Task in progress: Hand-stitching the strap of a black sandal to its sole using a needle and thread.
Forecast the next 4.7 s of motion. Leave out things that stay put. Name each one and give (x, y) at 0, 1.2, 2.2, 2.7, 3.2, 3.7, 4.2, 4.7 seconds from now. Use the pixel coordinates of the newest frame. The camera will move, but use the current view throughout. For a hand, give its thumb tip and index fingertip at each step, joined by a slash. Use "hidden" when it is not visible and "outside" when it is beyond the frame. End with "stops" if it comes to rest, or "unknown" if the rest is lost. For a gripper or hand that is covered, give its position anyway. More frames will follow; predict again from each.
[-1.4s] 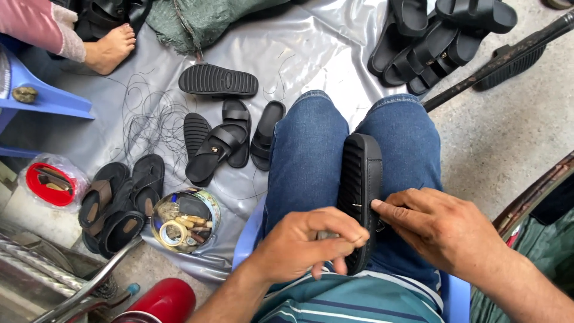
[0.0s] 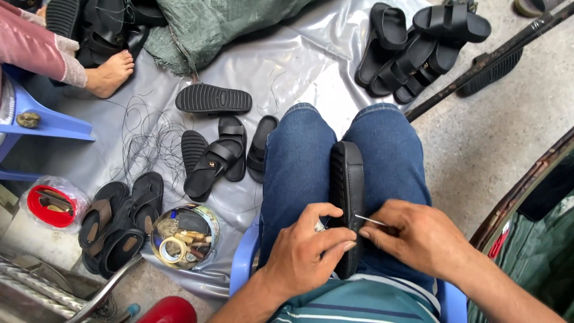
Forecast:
stitching awl needle: (371, 221) (377, 208) (364, 203) (361, 206) (353, 204) (357, 203) (371, 202) (385, 207)
left hand: (348, 243)/(351, 237) (323, 230)/(346, 205) (353, 234)/(342, 209) (351, 231)/(345, 212) (355, 235)/(348, 213) (345, 238)/(354, 231) (330, 219)/(358, 193) (361, 207)/(366, 203)
right hand: (367, 232)/(376, 232) (367, 208)/(366, 204) (392, 218)/(357, 200) (380, 222)/(359, 201) (366, 213)/(360, 203) (380, 220)/(360, 201) (413, 227)/(374, 195) (384, 221)/(373, 208)

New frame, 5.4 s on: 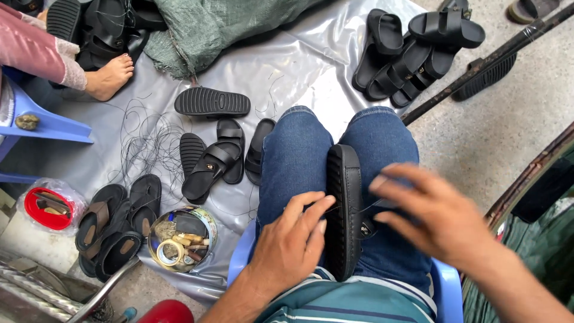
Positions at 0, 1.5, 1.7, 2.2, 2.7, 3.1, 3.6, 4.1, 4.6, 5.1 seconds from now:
stitching awl needle: (381, 199) (359, 201) (358, 201) (360, 203) (350, 201) (352, 199) (355, 200) (392, 193) (382, 194) (399, 173)
left hand: (321, 225)/(330, 198) (352, 231)/(343, 207) (350, 231)/(339, 206) (350, 229)/(346, 210) (351, 234)/(346, 211) (307, 241)/(309, 245) (334, 215)/(343, 194) (366, 228)/(363, 187) (345, 218)/(349, 213) (331, 235)/(339, 239)
right hand: (383, 221)/(374, 186) (388, 213)/(353, 197) (387, 212)/(352, 198) (377, 221)/(358, 197) (362, 208)/(360, 205) (375, 216)/(357, 198) (371, 216)/(355, 199) (432, 220)/(393, 186) (376, 205)/(388, 221) (399, 173)/(400, 185)

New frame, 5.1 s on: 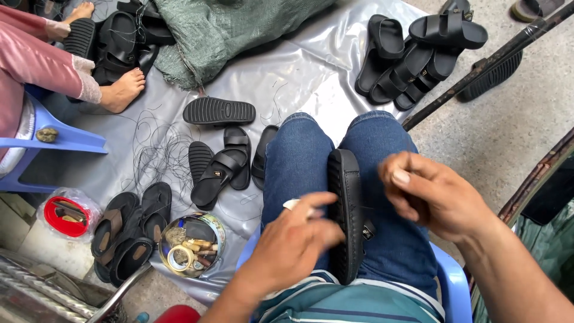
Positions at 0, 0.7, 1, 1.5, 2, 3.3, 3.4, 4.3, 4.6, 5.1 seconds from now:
stitching awl needle: (395, 175) (419, 180) (364, 196) (357, 198) (359, 198) (349, 198) (350, 196) (375, 203) (372, 199) (400, 162)
left hand: (329, 237)/(338, 241) (304, 222)/(315, 219) (291, 196)/(293, 183) (349, 222)/(339, 203) (350, 221)/(341, 204) (323, 203)/(326, 190) (333, 211)/(334, 190) (352, 208)/(355, 205) (349, 233)/(352, 229) (318, 228)/(331, 240)
right hand: (395, 176)/(396, 187) (413, 197)/(414, 214) (392, 213)/(361, 189) (387, 209)/(352, 195) (385, 215)/(355, 193) (371, 212)/(355, 196) (371, 214)/(353, 196) (372, 214)/(381, 223) (370, 218)/(372, 219) (379, 173)/(382, 185)

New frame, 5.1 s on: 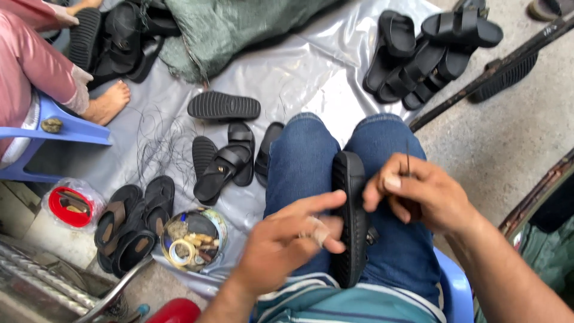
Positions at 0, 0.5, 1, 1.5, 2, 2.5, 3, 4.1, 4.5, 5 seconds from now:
stitching awl needle: (408, 169) (407, 211) (359, 201) (363, 198) (362, 198) (357, 197) (357, 196) (374, 199) (377, 198) (371, 180)
left hand: (320, 235)/(334, 249) (296, 220)/(298, 238) (353, 227)/(343, 208) (352, 226)/(343, 204) (353, 227)/(351, 210) (313, 224)/(318, 217) (327, 203)/(322, 188) (342, 224)/(347, 221) (321, 217)/(330, 205) (345, 221)/(341, 188)
right hand: (386, 180)/(388, 191) (390, 219)/(390, 228) (390, 211)/(357, 197) (395, 210)/(359, 194) (383, 207)/(360, 197) (375, 209)/(363, 193) (376, 211)/(359, 194) (373, 210)/(387, 211) (374, 211)/(373, 201) (368, 184)/(363, 178)

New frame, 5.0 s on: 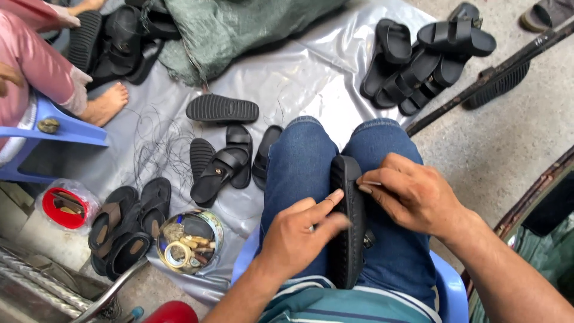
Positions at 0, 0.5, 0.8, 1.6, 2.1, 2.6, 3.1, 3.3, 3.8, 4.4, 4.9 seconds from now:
stitching awl needle: (370, 183) (379, 192) (359, 195) (361, 196) (354, 200) (354, 200) (392, 191) (389, 193) (372, 205) (372, 189) (383, 188)
left hand: (344, 224)/(340, 191) (236, 185)/(235, 178) (354, 226)/(343, 200) (351, 221)/(349, 207) (343, 224)/(344, 212) (332, 208)/(331, 189) (355, 219)/(357, 188) (368, 212)/(369, 196) (352, 228)/(353, 221) (304, 238)/(313, 251) (322, 220)/(332, 199)
right hand: (367, 188)/(363, 182) (408, 211)/(375, 186) (392, 205)/(358, 191) (382, 213)/(363, 193) (375, 209)/(360, 197) (378, 214)/(356, 198) (435, 215)/(396, 183) (431, 215)/(393, 185) (366, 215)/(377, 209) (370, 190)/(363, 187) (372, 204)/(365, 196)

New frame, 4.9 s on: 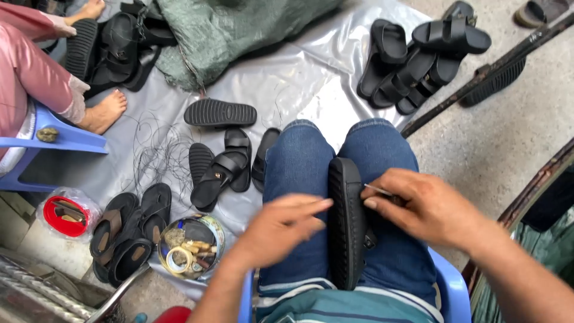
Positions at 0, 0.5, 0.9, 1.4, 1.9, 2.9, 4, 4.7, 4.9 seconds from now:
stitching awl needle: (379, 190) (354, 195) (354, 191) (352, 191) (347, 192) (391, 183) (377, 199) (374, 192) (373, 197)
left hand: (319, 222)/(329, 202) (349, 221)/(337, 199) (348, 218)/(337, 198) (346, 214)/(340, 200) (338, 215)/(339, 202) (344, 205)/(353, 185) (337, 211)/(334, 189) (328, 212)/(342, 185) (288, 212)/(305, 216)
right hand: (369, 206)/(361, 198) (387, 204)/(351, 191) (389, 200)/(350, 189) (375, 208)/(353, 186) (370, 202)/(354, 190) (432, 207)/(392, 173) (369, 206)/(364, 196) (367, 189)/(358, 180) (384, 207)/(377, 198)

